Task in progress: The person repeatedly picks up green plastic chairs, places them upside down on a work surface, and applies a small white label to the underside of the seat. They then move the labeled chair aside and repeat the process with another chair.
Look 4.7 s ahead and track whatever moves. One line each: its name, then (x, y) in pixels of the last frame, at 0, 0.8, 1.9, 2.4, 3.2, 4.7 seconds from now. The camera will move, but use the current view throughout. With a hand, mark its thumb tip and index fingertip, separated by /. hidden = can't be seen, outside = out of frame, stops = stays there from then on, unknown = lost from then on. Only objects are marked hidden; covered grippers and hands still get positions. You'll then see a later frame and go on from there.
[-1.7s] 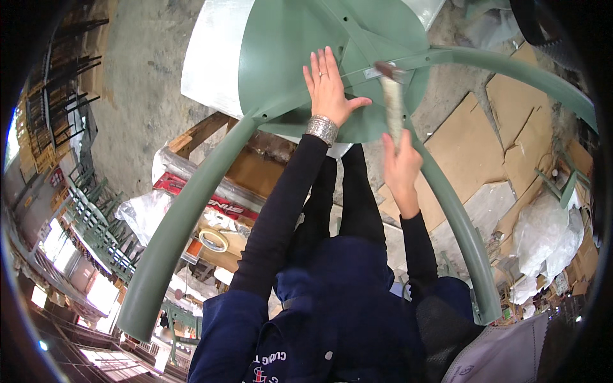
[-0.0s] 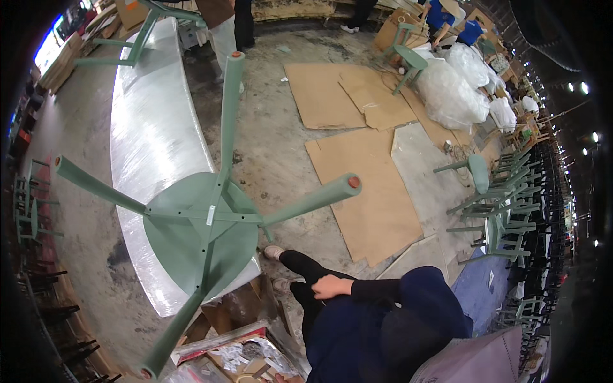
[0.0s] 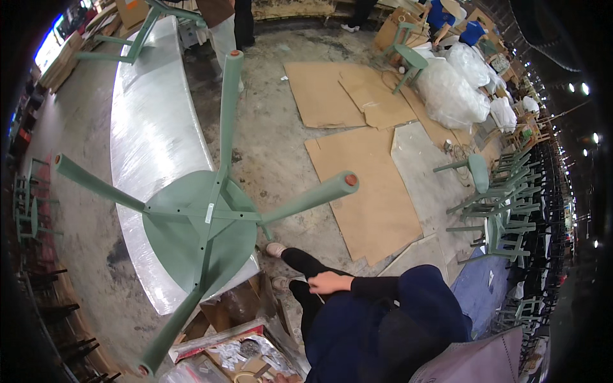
green plastic chair: (201, 228) (201, 228) (197, 213) (200, 146) (168, 68) (169, 80)
left hand: (281, 370)/(263, 374) (354, 238)/(345, 238) (215, 151)/(214, 156) (217, 81)/(216, 86) (196, 24)/(194, 28) (184, 57)/(178, 63)
right hand: (311, 292)/(315, 288) (349, 202)/(349, 201) (354, 132)/(354, 135) outside (309, 42)/(310, 43) (455, 126)/(457, 130)

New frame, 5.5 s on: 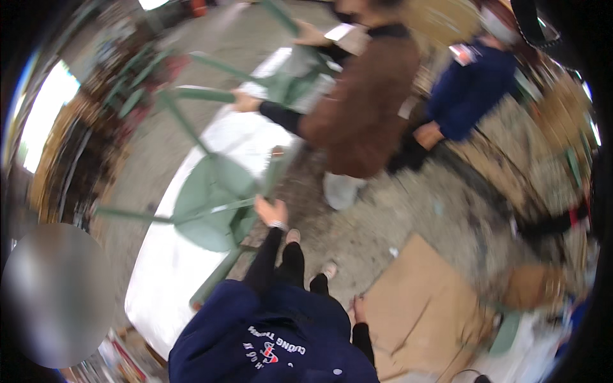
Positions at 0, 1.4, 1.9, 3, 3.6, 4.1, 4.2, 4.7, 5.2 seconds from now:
green plastic chair: (216, 203) hidden hidden hidden hidden hidden hidden hidden (233, 175)
left hand: (280, 201)/(270, 198) outside outside outside outside outside outside outside outside
right hand: (364, 297)/(372, 292) (240, 382)/(239, 381) outside outside outside outside outside outside outside

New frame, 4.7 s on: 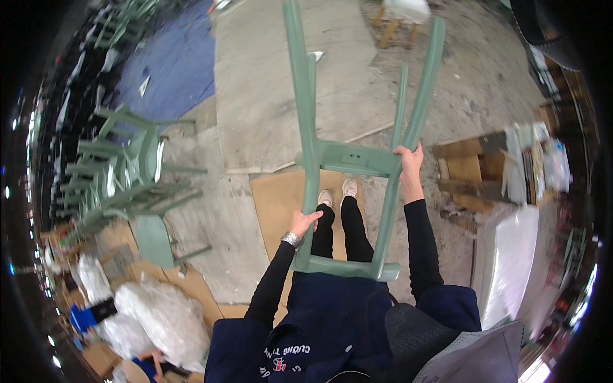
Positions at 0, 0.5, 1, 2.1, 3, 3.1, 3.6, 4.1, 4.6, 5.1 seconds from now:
green plastic chair: (350, 159) (468, 215) (501, 283) (509, 281) (502, 274) stops
small white label: hidden hidden hidden hidden hidden hidden hidden hidden (534, 179) (531, 254)
left hand: (321, 213)/(316, 219) (397, 278)/(403, 260) (486, 304)/(488, 296) (499, 308)/(506, 301) (533, 173)/(531, 170) (533, 170)/(532, 168) (526, 196)/(529, 178) (524, 196)/(524, 190) (533, 185)/(532, 182) (530, 252)/(529, 250)
right hand: (397, 150)/(405, 142) (490, 329)/(490, 335) (492, 357)/(489, 361) (466, 306)/(466, 303) (493, 258)/(492, 258) (496, 259)/(495, 260) (507, 252)/(507, 253) (507, 259)/(506, 261) (523, 244)/(523, 246) (532, 260)/(531, 260)

